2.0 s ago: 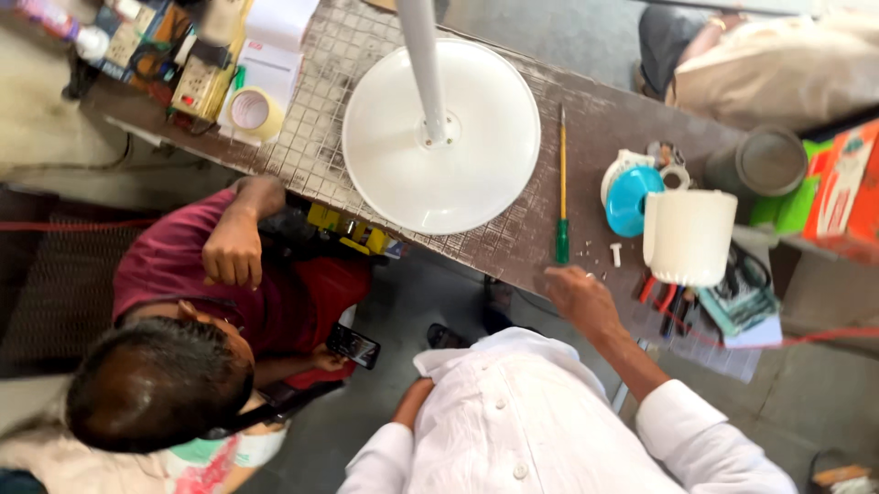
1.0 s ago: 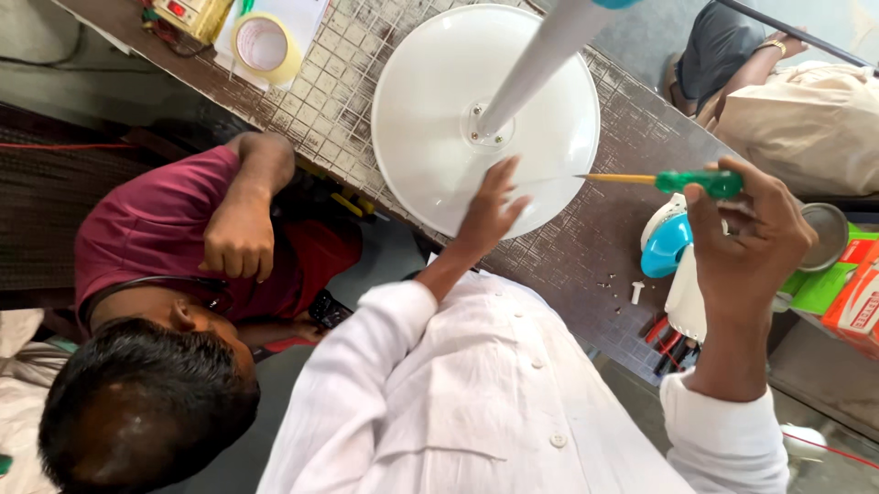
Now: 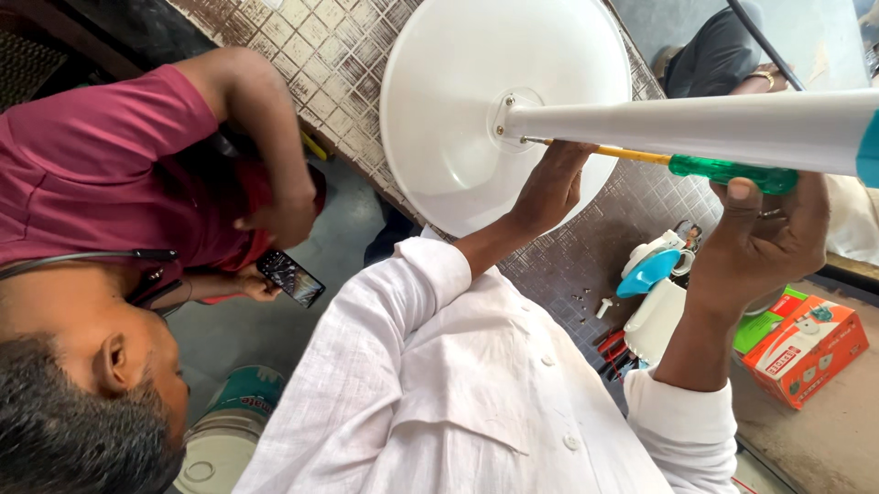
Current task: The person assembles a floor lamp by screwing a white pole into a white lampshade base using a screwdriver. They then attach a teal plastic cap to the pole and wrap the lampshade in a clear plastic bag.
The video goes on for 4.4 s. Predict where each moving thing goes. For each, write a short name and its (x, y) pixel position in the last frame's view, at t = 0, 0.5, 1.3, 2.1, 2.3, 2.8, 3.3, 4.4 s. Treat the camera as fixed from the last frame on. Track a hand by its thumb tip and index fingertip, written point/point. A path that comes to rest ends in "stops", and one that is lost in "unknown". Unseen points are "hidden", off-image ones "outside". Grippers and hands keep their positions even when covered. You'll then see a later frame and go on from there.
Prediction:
green-handled screwdriver with yellow shaft: (666, 161) (665, 159) hidden hidden hidden hidden (734, 114) (768, 114)
left hand: (579, 167)/(597, 137) (581, 161)/(596, 137) (531, 163)/(523, 108) (527, 155)/(520, 113) (530, 154)/(523, 112) (528, 152)/(523, 111) (532, 152)/(525, 111) (533, 152)/(531, 105)
right hand: (738, 176)/(795, 150) (766, 185)/(775, 145) (769, 121)/(738, 124) (752, 112)/(722, 105) (787, 108)/(738, 120) (776, 103)/(717, 117) (786, 108)/(723, 121) (814, 88)/(737, 133)

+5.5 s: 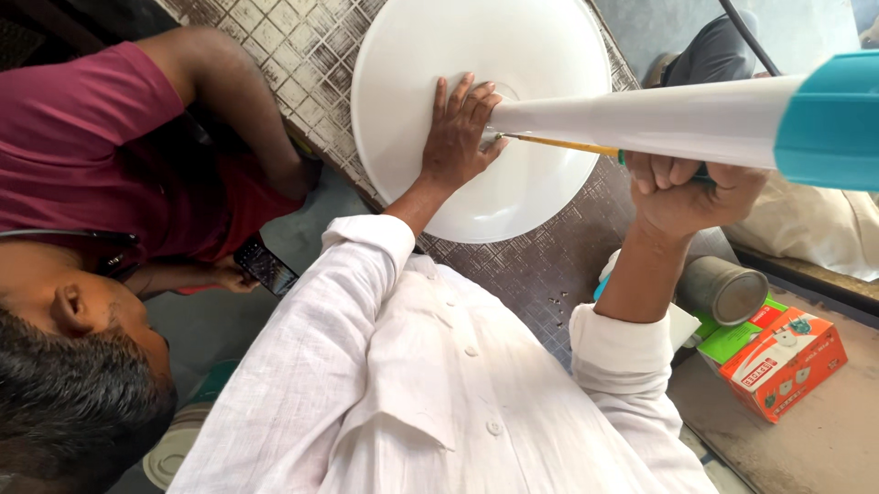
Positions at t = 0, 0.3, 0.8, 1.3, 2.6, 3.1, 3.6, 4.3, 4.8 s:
green-handled screwdriver with yellow shaft: (614, 154) (608, 157) (605, 158) (606, 159) (590, 138) (635, 172) (580, 160) (561, 160) (565, 155)
white round base with teal-capped pole: (494, 114) (494, 114) (494, 114) (494, 114) (494, 114) (468, 89) (478, 97) (470, 113) (470, 113)
left hand: (502, 142)/(496, 98) (506, 143)/(497, 100) (508, 143)/(499, 98) (504, 145)/(502, 97) (622, 161)/(652, 49) (607, 114)/(639, 29) (553, 131)/(575, 40) (532, 170)/(534, 128) (535, 166)/(533, 121)
right hand: (722, 150)/(697, 163) (721, 148)/(693, 147) (720, 156)/(681, 165) (715, 162)/(688, 161) (742, 141)/(669, 141) (779, 186)/(708, 206) (676, 170)/(635, 194) (668, 163)/(638, 182) (685, 149)/(645, 183)

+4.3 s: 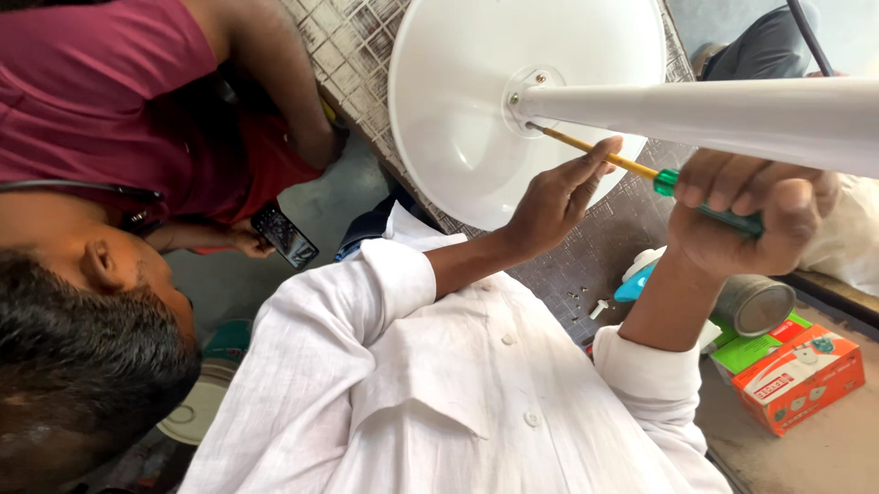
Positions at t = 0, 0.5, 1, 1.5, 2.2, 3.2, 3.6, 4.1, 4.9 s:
green-handled screwdriver with yellow shaft: (648, 173) (651, 167) (650, 180) (633, 174) (637, 163) (628, 165) (626, 183) (634, 166) (637, 156)
left hand: (603, 176)/(614, 134) (607, 173)/(615, 127) (606, 177)/(618, 131) (625, 188)/(641, 157) (606, 170)/(626, 158) (587, 176)/(603, 172) (592, 180)/(609, 168) (606, 173)/(616, 171) (610, 162)/(634, 160)
right hand: (788, 195)/(741, 208) (803, 181)/(744, 209) (807, 193)/(755, 221) (785, 196)/(705, 195) (727, 159)/(689, 171) (682, 197)/(662, 229) (705, 178)/(641, 203) (694, 179)/(663, 211) (703, 160)/(666, 203)

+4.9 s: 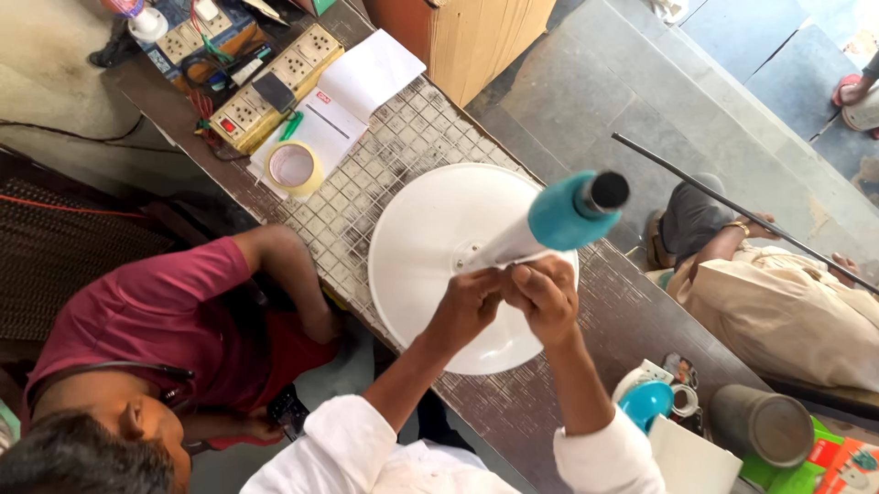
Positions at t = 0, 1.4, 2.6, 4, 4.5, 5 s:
green-handled screwdriver with yellow shaft: (504, 279) (493, 289) (506, 295) (506, 303) (495, 309) (501, 299)
left hand: (501, 289)/(513, 282) (492, 299)/(504, 293) (482, 307)/(500, 302) (496, 306)/(511, 303) (529, 314)/(526, 295) (532, 308)/(513, 311)
right hand: (527, 268)/(532, 304) (512, 290)/(522, 316) (525, 295)/(510, 323) (562, 299)/(523, 326) (513, 297)/(493, 300) (510, 289)/(514, 332)

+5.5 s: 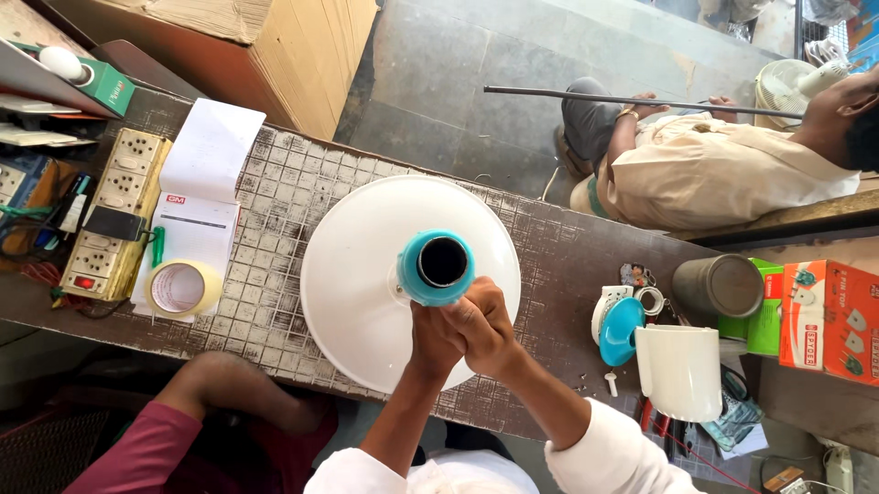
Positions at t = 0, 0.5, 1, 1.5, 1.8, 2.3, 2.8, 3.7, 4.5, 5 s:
green-handled screwdriver with yellow shaft: (446, 316) (446, 323) (434, 325) (501, 293) (416, 316) (437, 309) (431, 320) (442, 323) outside outside
white round base with teal-capped pole: (411, 281) (411, 281) (411, 281) (411, 281) (411, 281) (411, 281) (411, 281) (411, 281) (413, 337) (404, 335)
left hand: (479, 301)/(460, 290) (470, 310)/(454, 294) (455, 296)/(438, 299) (417, 273)/(412, 284) (399, 273)/(412, 283) (431, 270)/(430, 268) (428, 277)/(420, 259) (455, 279)/(456, 278) (443, 287)/(402, 266) (445, 314)/(442, 303)
right hand: (451, 295)/(470, 339) (463, 296)/(454, 340) (424, 313)/(436, 344) (482, 291)/(516, 321) (420, 312)/(443, 347) (456, 301)/(453, 345) (427, 327)/(430, 352) (458, 303)/(450, 343) outside outside

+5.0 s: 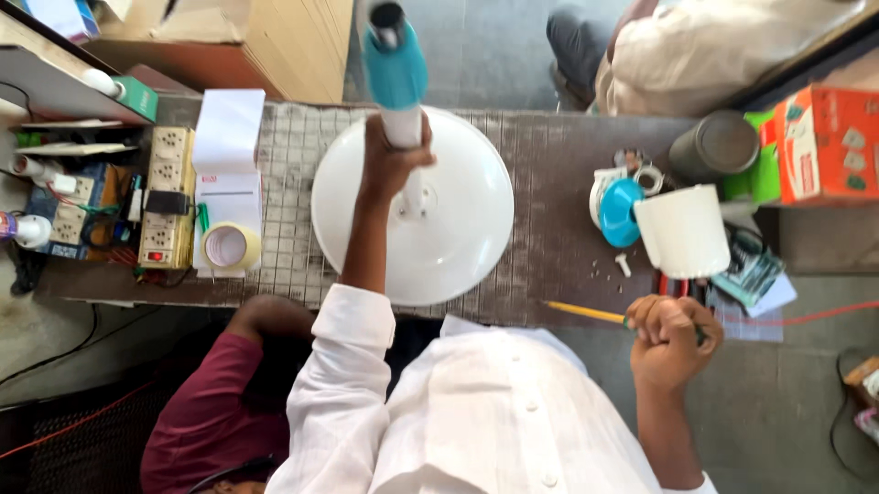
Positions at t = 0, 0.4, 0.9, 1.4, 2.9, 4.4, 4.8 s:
green-handled screwdriver with yellow shaft: (622, 320) (583, 281) (462, 207) (475, 198) (442, 204) (452, 193) (445, 193)
white round base with teal-capped pole: (412, 203) (429, 218) (438, 211) stops
left hand: (429, 154)/(423, 141) (450, 170)/(442, 151) (438, 249)/(429, 233) (441, 233)/(435, 222) (446, 221)/(427, 206) (475, 198)/(469, 185) (462, 184)/(462, 179)
right hand: (671, 307)/(671, 336) (626, 260)/(632, 291) (482, 164)/(499, 192) (468, 150)/(480, 181) (424, 168)/(398, 168) (424, 170)/(426, 193) (420, 166)/(450, 200)

